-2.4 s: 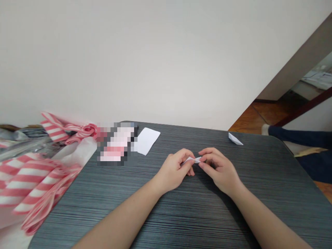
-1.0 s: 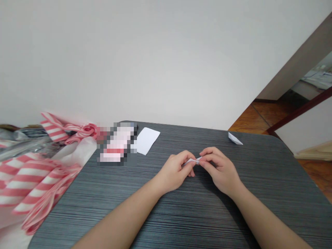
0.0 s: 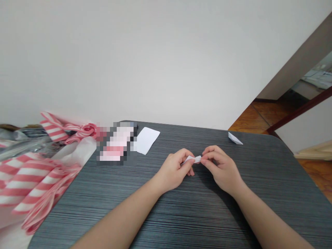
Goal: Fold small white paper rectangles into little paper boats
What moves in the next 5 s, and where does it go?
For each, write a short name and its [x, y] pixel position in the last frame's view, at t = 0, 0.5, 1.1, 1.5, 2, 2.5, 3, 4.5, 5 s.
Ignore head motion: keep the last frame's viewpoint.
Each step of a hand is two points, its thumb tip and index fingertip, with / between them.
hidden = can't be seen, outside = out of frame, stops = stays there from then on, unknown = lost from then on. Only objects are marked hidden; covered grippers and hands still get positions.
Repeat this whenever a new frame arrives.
left hand: [195, 160]/[195, 163] [195, 161]/[195, 159] [197, 162]/[197, 168] [196, 160]/[195, 165] [195, 163]/[197, 170] [196, 163]/[197, 171] [195, 162]/[195, 168] [197, 165]/[197, 168] [196, 164]/[195, 170]
right hand: [203, 160]/[202, 164] [201, 161]/[199, 163] [200, 164]/[196, 164] [201, 167]/[194, 166] [199, 163]/[198, 167] [199, 164]/[199, 172] stops

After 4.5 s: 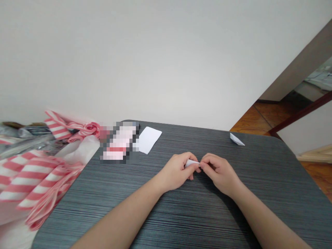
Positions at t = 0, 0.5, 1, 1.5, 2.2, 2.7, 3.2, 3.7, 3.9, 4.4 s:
small folded white paper: [192, 163] [193, 164] [196, 162] [196, 163] [201, 164] [201, 159] [198, 156] stops
left hand: [198, 166]/[199, 168] [197, 164]/[196, 170] [197, 160]/[197, 167] [195, 156]/[199, 167] [199, 166]/[200, 168] [198, 164]/[198, 164] [196, 160]/[196, 168] stops
right hand: [201, 164]/[202, 172] [200, 164]/[200, 174] [205, 160]/[206, 168] [205, 161]/[206, 168] [203, 162]/[199, 165] [206, 158]/[205, 163] [208, 158]/[207, 154] [206, 160]/[204, 158] [205, 161]/[205, 160] [204, 162]/[203, 161]

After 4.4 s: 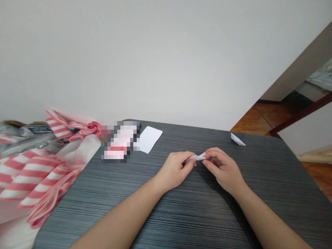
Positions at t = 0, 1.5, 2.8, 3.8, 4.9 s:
left hand: [194, 160]/[197, 167] [198, 161]/[199, 168] [198, 161]/[201, 168] [196, 161]/[200, 166] [200, 164]/[201, 167]

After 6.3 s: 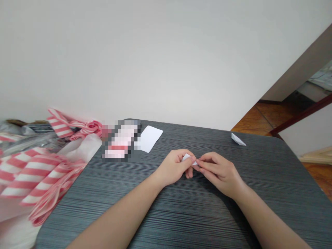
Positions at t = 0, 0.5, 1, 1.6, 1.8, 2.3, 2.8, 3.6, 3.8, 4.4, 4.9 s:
small folded white paper: [190, 159] [190, 159] [190, 162] [190, 161] [191, 161] [196, 158] [200, 154] [199, 155] [200, 156] [199, 152] [199, 153]
left hand: [198, 158]/[196, 165] [199, 158]/[196, 162] [200, 165]/[198, 169] [199, 164]/[198, 170] [199, 161]/[198, 165] [197, 159]/[197, 165] [197, 155]/[198, 160] [195, 155]/[198, 164] [196, 156]/[199, 165] [193, 153]/[194, 161] [193, 153]/[193, 161]
right hand: [202, 170]/[193, 165] [205, 168]/[194, 164] [201, 166]/[202, 175] [200, 167]/[200, 175] [201, 166]/[201, 173] [204, 162]/[204, 169] [208, 158]/[208, 166] [208, 157]/[206, 165] [207, 158]/[206, 165] [208, 156]/[208, 164] [209, 157]/[208, 163]

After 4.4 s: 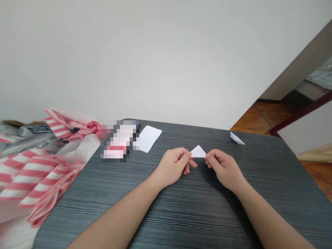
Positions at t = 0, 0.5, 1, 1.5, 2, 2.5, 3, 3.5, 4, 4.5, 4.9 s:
small folded white paper: [198, 152] [198, 152] [200, 155] [198, 159] [199, 161] [198, 161] [198, 162] [198, 162] [197, 161] stops
left hand: [192, 153]/[193, 161] [192, 153]/[193, 161] [194, 156]/[196, 152] [195, 160]/[199, 152] [203, 171]/[202, 165] [202, 169]/[202, 163] [201, 168]/[200, 166] [199, 163]/[201, 159] [195, 161]/[198, 153] [198, 160]/[196, 152] [199, 164]/[198, 161]
right hand: [207, 156]/[207, 164] [208, 157]/[207, 163] [209, 158]/[211, 167] [207, 156]/[205, 160] [201, 163]/[200, 166] [201, 164]/[200, 163] [201, 164]/[199, 160] [202, 164]/[197, 154] [204, 162]/[196, 158] [203, 163]/[195, 160] [201, 164]/[199, 156]

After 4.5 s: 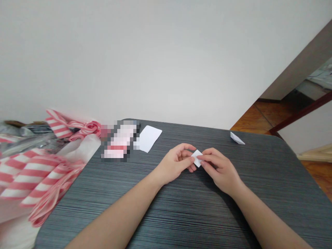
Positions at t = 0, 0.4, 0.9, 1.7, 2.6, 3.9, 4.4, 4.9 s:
small folded white paper: [197, 158] [196, 159] [197, 158] [199, 160] [200, 168] [200, 168] [200, 165] [198, 162]
left hand: [198, 160]/[196, 151] [199, 164]/[198, 160] [199, 163]/[198, 158] [199, 161]/[198, 166] [201, 167]/[198, 173] [200, 167]/[197, 174] [200, 164]/[197, 171] [198, 160]/[198, 170]
right hand: [203, 162]/[195, 159] [201, 163]/[199, 155] [200, 162]/[200, 167] [199, 164]/[199, 169] [201, 161]/[202, 167] [201, 161]/[203, 168] [202, 160]/[203, 166] [202, 160]/[205, 168]

